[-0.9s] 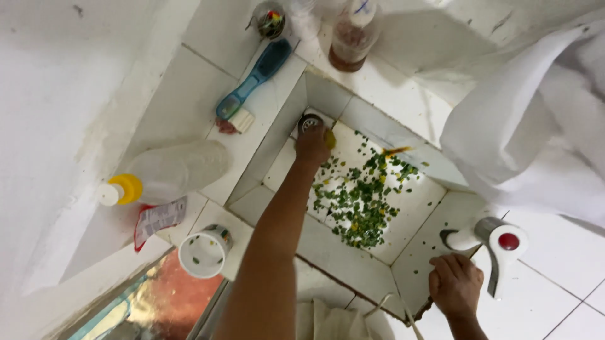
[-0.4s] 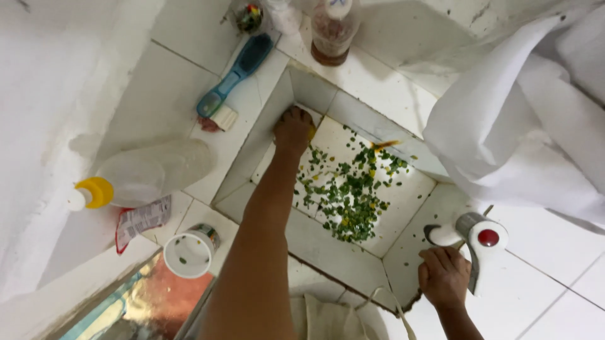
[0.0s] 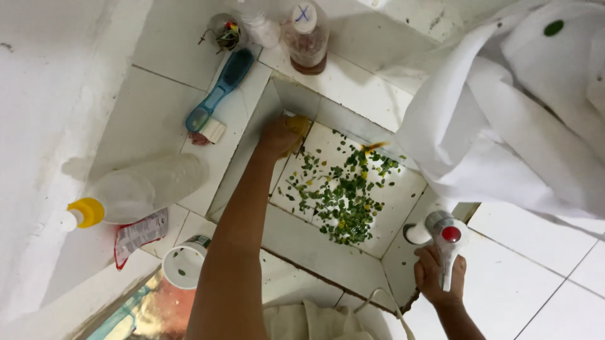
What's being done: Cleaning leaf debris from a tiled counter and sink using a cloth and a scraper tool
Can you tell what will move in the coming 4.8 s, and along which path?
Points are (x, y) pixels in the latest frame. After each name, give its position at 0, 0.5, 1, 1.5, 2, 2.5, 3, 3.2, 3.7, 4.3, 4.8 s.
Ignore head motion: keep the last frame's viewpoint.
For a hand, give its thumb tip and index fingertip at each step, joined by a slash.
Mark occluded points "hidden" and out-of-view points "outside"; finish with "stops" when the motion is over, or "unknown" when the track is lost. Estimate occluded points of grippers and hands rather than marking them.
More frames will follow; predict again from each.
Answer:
yellow sponge: (298, 127) (306, 136) (377, 173) (398, 167) (352, 157) (386, 190) (369, 191) (420, 204) (413, 229) hidden hidden
pile of green leaf scraps: (346, 196) (346, 196) (347, 207) (339, 183) (345, 207) (339, 205) (334, 203) (343, 208) (343, 208) (340, 212) (343, 206)
left hand: (297, 135)/(292, 123) (304, 155)/(302, 127) (377, 172)/(376, 168) (418, 186)/(419, 181) (350, 165)/(352, 153) (380, 195)/(390, 183) (393, 218)/(390, 203) (393, 228)/(388, 207) (412, 228)/(409, 235) (401, 234)/(390, 233) (401, 226)/(385, 220)
right hand: (448, 260)/(434, 255) (422, 263)/(418, 254) (422, 263)/(418, 256) (425, 261)/(419, 254) (420, 263)/(417, 255) (421, 261)/(418, 254) (421, 258)/(419, 252) (429, 257)/(425, 245) stops

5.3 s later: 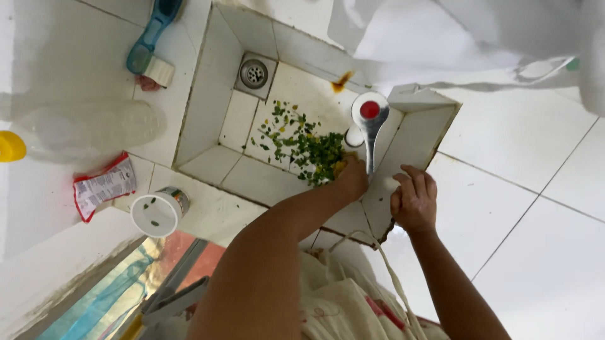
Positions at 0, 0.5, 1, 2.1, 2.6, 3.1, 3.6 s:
yellow sponge: (340, 167) (338, 172) (359, 196) (273, 112) (314, 139) (267, 131) (242, 127)
left hand: (370, 184)/(361, 179) (349, 191)/(350, 186) (353, 196)/(356, 185) (271, 122)/(278, 108) (307, 154)/(309, 130) (272, 145)/(260, 125) (247, 135)/(241, 126)

